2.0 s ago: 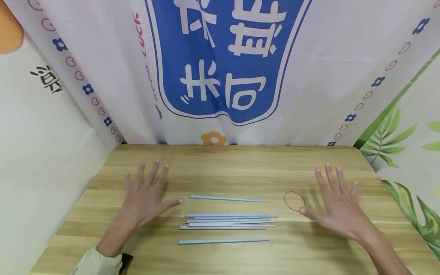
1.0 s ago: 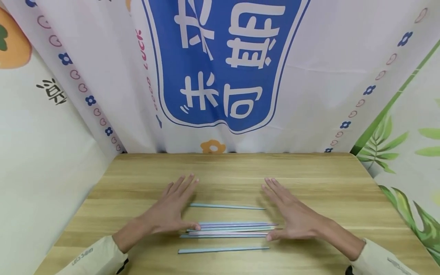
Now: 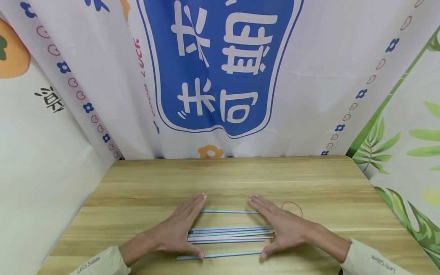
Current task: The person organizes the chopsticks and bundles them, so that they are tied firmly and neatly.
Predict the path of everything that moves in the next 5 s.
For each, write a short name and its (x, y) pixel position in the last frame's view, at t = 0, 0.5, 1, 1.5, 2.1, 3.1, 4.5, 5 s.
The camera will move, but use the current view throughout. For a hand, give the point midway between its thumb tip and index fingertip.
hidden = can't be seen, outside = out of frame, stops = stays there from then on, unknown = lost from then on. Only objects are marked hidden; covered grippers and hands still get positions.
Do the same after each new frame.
bunch of pastel chopsticks: (229, 235) (229, 234) (229, 235) (231, 224) (233, 217) stops
left hand: (200, 224) (201, 228) (202, 224) (206, 215) (207, 212) (207, 216) stops
right hand: (249, 226) (247, 230) (246, 229) (247, 218) stops

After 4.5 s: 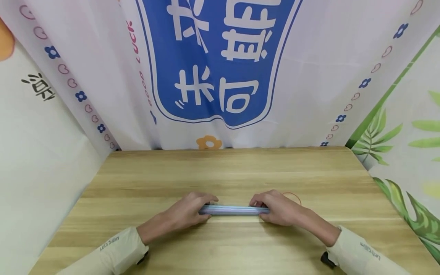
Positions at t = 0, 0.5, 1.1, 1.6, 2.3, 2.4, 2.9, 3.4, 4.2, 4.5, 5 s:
bunch of pastel chopsticks: (234, 210) (233, 210) (233, 209) (234, 191) (237, 191) stops
left hand: (209, 207) (209, 207) (208, 208) (205, 191) (209, 192) (209, 192) (209, 190) (214, 195) (213, 192) stops
right hand: (248, 210) (249, 209) (250, 207) (250, 194) (253, 192) (252, 192) (251, 192) (246, 196) stops

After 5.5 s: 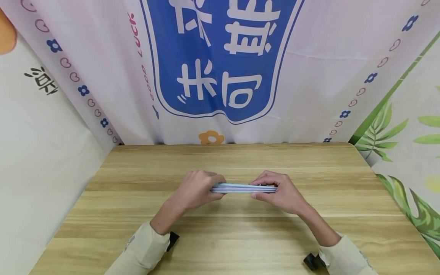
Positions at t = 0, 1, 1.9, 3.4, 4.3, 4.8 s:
right hand: (245, 191) (258, 176) (262, 173) (278, 180) (281, 183) (283, 191)

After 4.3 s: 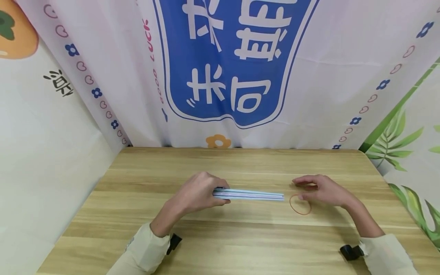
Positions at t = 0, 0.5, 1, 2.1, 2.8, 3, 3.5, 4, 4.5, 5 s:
red rubber band: (300, 205) (300, 205) (301, 208) (302, 209) (303, 209) (303, 209) (302, 208) (293, 196) (286, 201) (279, 197)
right hand: (289, 189) (291, 197) (292, 199) (293, 203) (294, 202) (293, 200) (292, 198) (284, 196) (279, 196) (275, 199)

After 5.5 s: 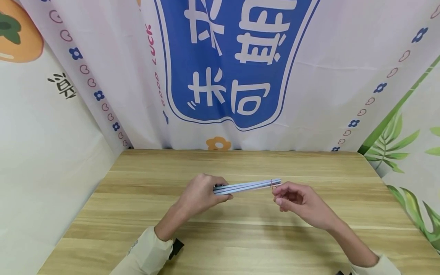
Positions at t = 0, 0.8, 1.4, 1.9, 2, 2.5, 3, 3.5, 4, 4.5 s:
bunch of pastel chopsticks: (245, 186) (245, 180) (242, 181) (243, 179) (243, 179) (247, 181) (247, 183) (245, 192) (248, 199) (248, 199)
red rubber band: (273, 189) (273, 191) (270, 193) (271, 190) (272, 190) (273, 199) (277, 192) (277, 199) stops
right hand: (269, 198) (264, 208) (257, 202) (263, 194) (265, 192) (261, 195) (268, 189) (270, 192) (263, 201) (267, 203)

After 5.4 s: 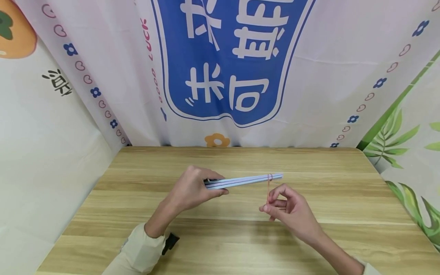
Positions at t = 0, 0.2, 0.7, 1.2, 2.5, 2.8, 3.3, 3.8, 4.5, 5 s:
bunch of pastel chopsticks: (243, 181) (242, 179) (240, 176) (241, 176) (245, 195) (248, 196) (248, 195) stops
red rubber band: (269, 190) (267, 190) (264, 189) (267, 189) (276, 194) (275, 197) (274, 196) (271, 194) (268, 192) (267, 195)
left hand: (221, 189) (220, 188) (218, 186) (219, 184) (219, 198) (222, 200) (221, 199) stops
right hand: (263, 205) (256, 212) (255, 200) (263, 188) (262, 194) (258, 195) (262, 198) (265, 197) (265, 193) (260, 196)

